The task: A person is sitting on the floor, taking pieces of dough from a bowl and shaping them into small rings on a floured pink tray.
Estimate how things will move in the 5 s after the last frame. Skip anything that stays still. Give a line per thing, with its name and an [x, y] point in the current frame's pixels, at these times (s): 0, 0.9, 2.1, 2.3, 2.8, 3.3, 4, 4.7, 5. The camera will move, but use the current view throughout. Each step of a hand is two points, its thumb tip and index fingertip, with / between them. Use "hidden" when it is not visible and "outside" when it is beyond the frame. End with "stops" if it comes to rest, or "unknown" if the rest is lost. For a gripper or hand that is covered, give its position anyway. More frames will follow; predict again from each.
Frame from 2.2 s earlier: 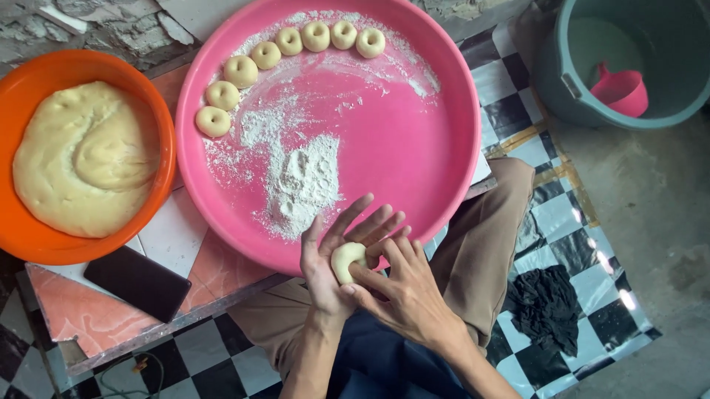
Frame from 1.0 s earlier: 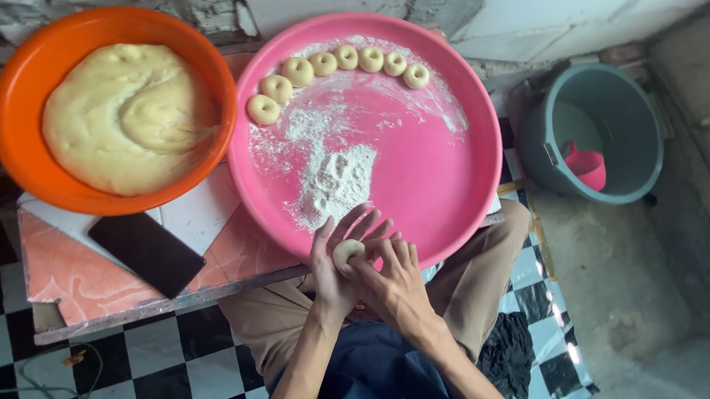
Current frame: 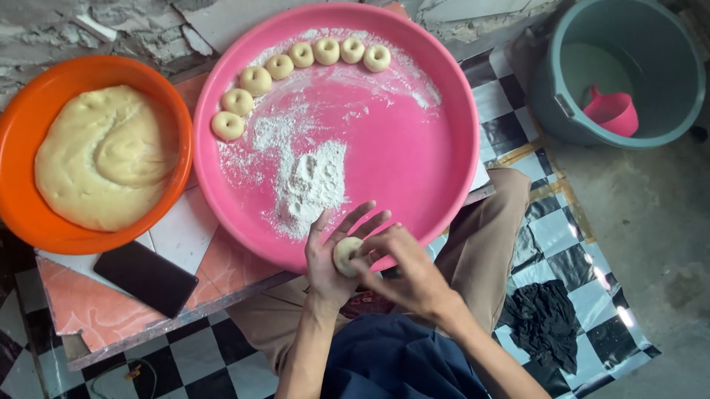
small dough ring: [348, 256] [299, 248] [354, 247] [356, 246] [353, 248] [359, 254] [360, 240] stops
left hand: [320, 211]/[367, 199] [256, 221]/[285, 194] [334, 203]/[367, 194] [337, 202]/[371, 191] [337, 197]/[382, 190] [339, 201]/[377, 187] [341, 204]/[379, 192] [337, 201]/[378, 194] [342, 203]/[379, 195]
right hand: [357, 259]/[363, 249] [341, 194]/[338, 179] [348, 274]/[362, 254] [353, 272]/[363, 252] [353, 268]/[364, 258] [362, 280]/[361, 263] [361, 274]/[363, 249] [377, 253]/[374, 252] [362, 262]/[370, 254]

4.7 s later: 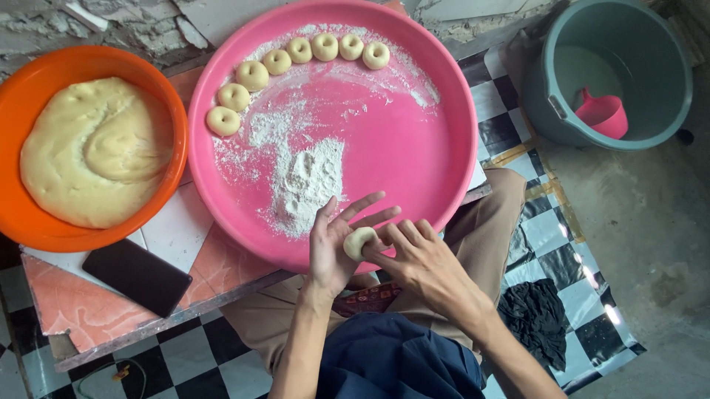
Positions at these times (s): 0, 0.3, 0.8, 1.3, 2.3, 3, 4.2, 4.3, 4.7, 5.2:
small dough ring: [361, 244] [360, 245] [365, 246] [356, 254] [354, 248] [349, 245] [343, 254] stops
left hand: [334, 201]/[376, 194] [339, 203]/[376, 195] [325, 203]/[364, 189] [339, 204]/[373, 201] [318, 213]/[358, 199] [333, 214]/[369, 203] [317, 216]/[353, 206] [323, 217]/[359, 208] [329, 216]/[365, 209] [321, 215]/[366, 205]
right hand: [374, 254]/[372, 253] [360, 263]/[368, 256] [364, 261]/[368, 252] [361, 270]/[374, 261] [354, 271]/[359, 254] [340, 269]/[349, 253] [340, 278]/[344, 258] [345, 276]/[350, 259] [347, 275]/[353, 264] [348, 275]/[352, 259]

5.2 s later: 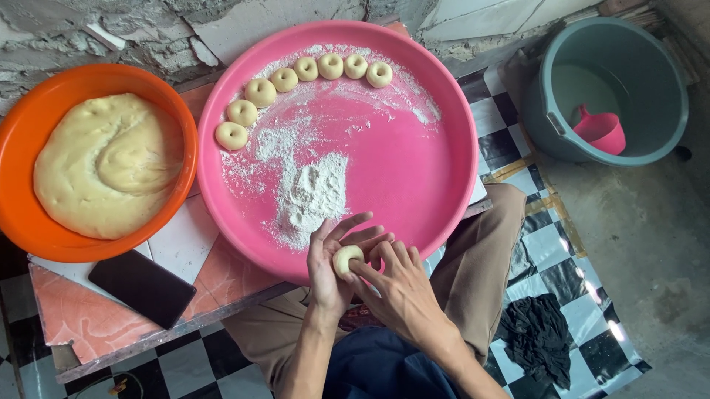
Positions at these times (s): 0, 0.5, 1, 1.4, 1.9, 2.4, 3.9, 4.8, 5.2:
small dough ring: [348, 262] [354, 261] [352, 268] [353, 268] [352, 261] [354, 270] [360, 263] [305, 262] [314, 255]
left hand: [325, 223]/[367, 214] [326, 222]/[371, 202] [330, 219]/[375, 212] [332, 221]/[376, 213] [330, 219]/[373, 210] [329, 220]/[376, 209] [342, 234]/[372, 226] [272, 236]/[296, 219] [285, 224]/[308, 207]
right hand: [350, 282]/[353, 266] [355, 287]/[357, 264] [346, 297]/[354, 270] [347, 298]/[355, 277] [348, 290]/[355, 268] [350, 292]/[357, 277] [362, 283]/[362, 269] [338, 223]/[338, 202] [350, 217]/[345, 196]

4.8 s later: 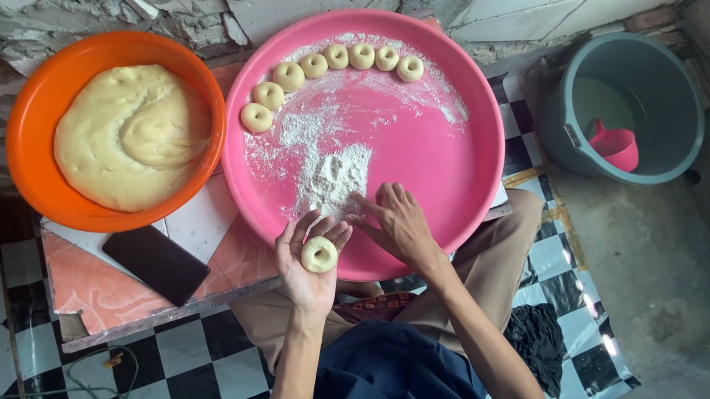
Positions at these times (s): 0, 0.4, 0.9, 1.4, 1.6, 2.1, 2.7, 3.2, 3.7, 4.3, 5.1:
small dough ring: [319, 255] [329, 248] [370, 246] [371, 251] [372, 253] [395, 257] [385, 248] [376, 245] [377, 245] [377, 251] [385, 257]
left hand: [287, 226]/[313, 210] [302, 214]/[326, 199] [348, 203]/[375, 197] [351, 215]/[379, 206] [352, 216]/[379, 206] [378, 208]/[419, 194] [351, 203]/[405, 186] [347, 208]/[386, 189] [352, 204]/[389, 192] [353, 208]/[396, 201] [369, 209]/[407, 206]
right hand: [353, 217]/[354, 197] [367, 212]/[363, 191] [378, 278]/[378, 252] [365, 287]/[377, 263] [367, 279]/[379, 262] [395, 281]/[400, 262] [386, 274]/[386, 255] [370, 271]/[376, 250] [371, 277]/[379, 250] [376, 281]/[384, 260] [389, 271]/[401, 260]

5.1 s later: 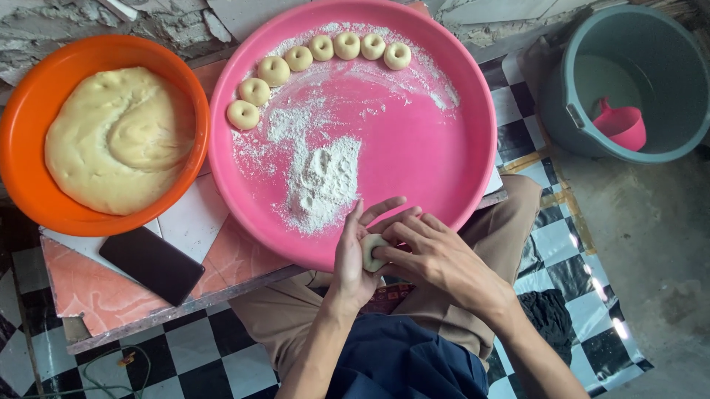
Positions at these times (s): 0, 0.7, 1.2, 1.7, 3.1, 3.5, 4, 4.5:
small dough ring: [374, 252] [371, 252] [375, 245] [365, 251] [359, 249] [356, 253] [350, 258] [316, 254]
left hand: [357, 203]/[396, 198] [342, 212]/[384, 202] [339, 212]/[377, 185] [339, 212]/[378, 192] [325, 217]/[366, 190] [332, 220]/[364, 202] [325, 226]/[359, 217] [286, 226]/[315, 212]
right hand: [376, 266]/[388, 254] [362, 285]/[377, 252] [370, 270]/[375, 249] [361, 282]/[370, 257] [370, 279]/[361, 252] [385, 278]/[385, 254] [339, 289]/[354, 259] [373, 214]/[377, 204]

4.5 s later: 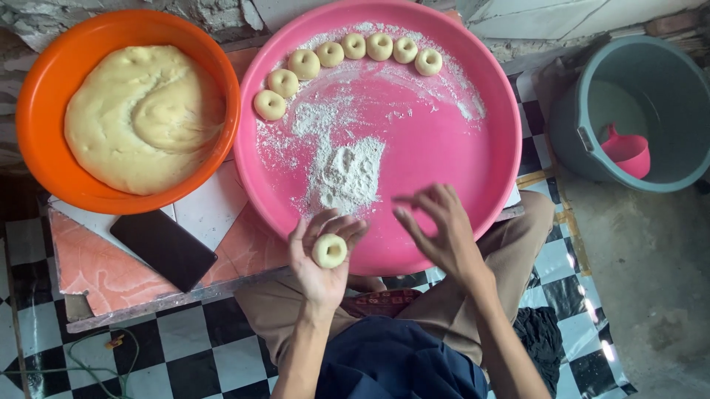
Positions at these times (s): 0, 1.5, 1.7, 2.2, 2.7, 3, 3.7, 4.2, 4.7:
small dough ring: [330, 250] [361, 254] [361, 254] [378, 252] [376, 257] [380, 251] [374, 259] [390, 249] [391, 247]
left hand: [302, 220]/[333, 209] [338, 218]/[371, 210] [339, 218]/[371, 209] [351, 221]/[389, 200] [358, 216]/[400, 209] [354, 217]/[399, 205] [352, 215]/[395, 210] [369, 212]/[414, 204] [366, 215]/[407, 202]
right hand: [393, 216]/[396, 206] [355, 291]/[367, 258] [357, 284]/[366, 256] [364, 283]/[376, 256] [371, 284]/[378, 263] [378, 280]/[379, 258] [372, 287]/[378, 265] [403, 277]/[394, 254] [382, 273]/[389, 253]

